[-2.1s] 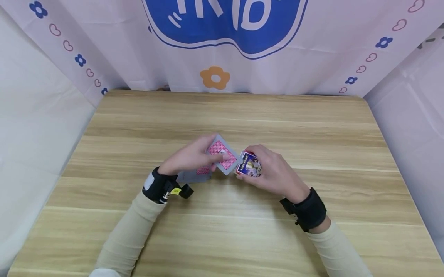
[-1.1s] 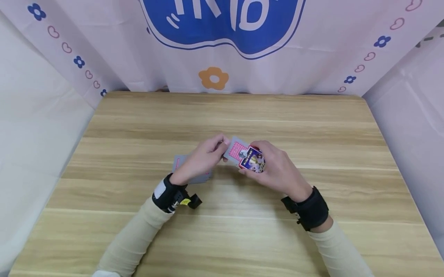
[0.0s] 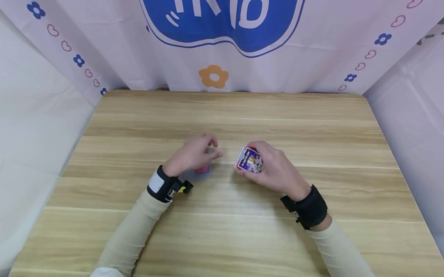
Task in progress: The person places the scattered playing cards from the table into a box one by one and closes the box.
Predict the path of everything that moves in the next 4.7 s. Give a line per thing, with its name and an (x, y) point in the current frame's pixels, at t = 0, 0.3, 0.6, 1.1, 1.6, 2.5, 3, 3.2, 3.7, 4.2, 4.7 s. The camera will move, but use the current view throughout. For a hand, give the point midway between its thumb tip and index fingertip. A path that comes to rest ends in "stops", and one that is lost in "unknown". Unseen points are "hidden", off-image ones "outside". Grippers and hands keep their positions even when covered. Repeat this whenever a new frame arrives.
pink-backed playing card: (201, 162) (201, 161) (201, 161) (202, 161) (205, 160) (221, 154) (225, 155) (229, 154) (243, 151) (246, 156) hidden
left hand: (214, 151) (203, 157) (202, 159) (201, 159) (204, 158) (220, 149) (224, 150) (227, 148) (226, 144) (235, 155) (219, 152)

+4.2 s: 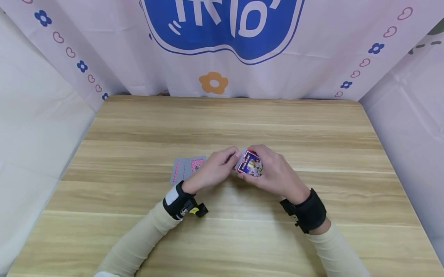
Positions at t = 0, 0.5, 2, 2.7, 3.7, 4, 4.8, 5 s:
pink-backed playing card: (198, 169) (198, 169) (200, 168) (218, 159) (227, 152) (227, 152) (240, 157) (245, 158)
left hand: (235, 159) (219, 155) (198, 172) (218, 157) (224, 148) (225, 148) (228, 148) (229, 151)

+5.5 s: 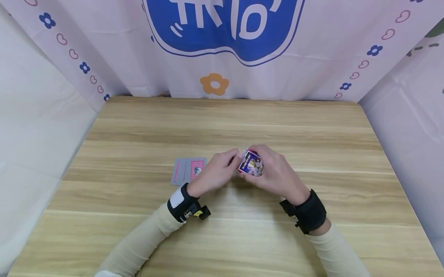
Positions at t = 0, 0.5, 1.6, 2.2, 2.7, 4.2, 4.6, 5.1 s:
pink-backed playing card: (197, 171) (197, 171) (198, 168) (200, 166) (210, 167) (244, 157) stops
left hand: (235, 161) (221, 158) (200, 168) (202, 165) (213, 164) (229, 150) (236, 159) (236, 159)

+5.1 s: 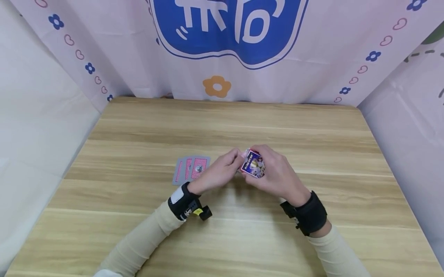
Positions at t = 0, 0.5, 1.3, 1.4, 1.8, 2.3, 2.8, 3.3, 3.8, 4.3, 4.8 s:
pink-backed playing card: (199, 168) (199, 168) (200, 169) (200, 168) (199, 168) (219, 159) (224, 157) (231, 153) (234, 156) (244, 159) (251, 157)
left hand: (239, 159) (213, 152) (200, 167) (199, 167) (198, 169) (217, 156) (223, 153) (228, 146) (231, 148) (236, 152) (237, 158)

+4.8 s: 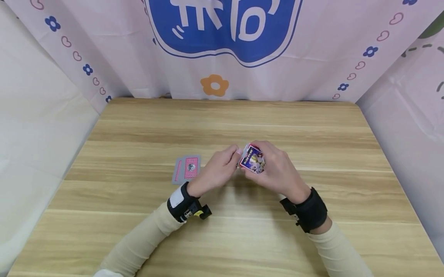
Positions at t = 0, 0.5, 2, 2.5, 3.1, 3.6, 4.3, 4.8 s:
purple illustrated card box: (254, 159) (254, 160) (250, 164) (251, 164) (249, 167) (250, 166) (251, 164) (251, 163)
pink-backed playing card: (191, 167) (191, 167) (190, 165) (200, 167) (221, 157) (223, 157) (226, 152) (227, 151)
left hand: (234, 156) (237, 157) (189, 167) (198, 163) (218, 150) (220, 150) (224, 142) (225, 142)
right hand: (241, 158) (241, 158) (237, 161) (238, 162) (234, 165) (235, 164) (237, 162) (238, 161)

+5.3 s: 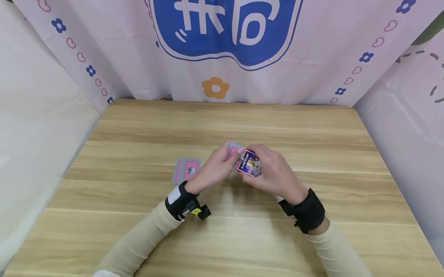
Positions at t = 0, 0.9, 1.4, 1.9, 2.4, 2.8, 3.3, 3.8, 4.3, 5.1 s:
pink-backed playing card: (191, 171) (191, 171) (191, 171) (191, 171) (191, 171) (190, 171) (192, 166) (201, 166) (219, 156) (228, 152)
left hand: (235, 149) (235, 156) (237, 157) (233, 156) (198, 158) (191, 169) (191, 169) (200, 163) (217, 151) (226, 145)

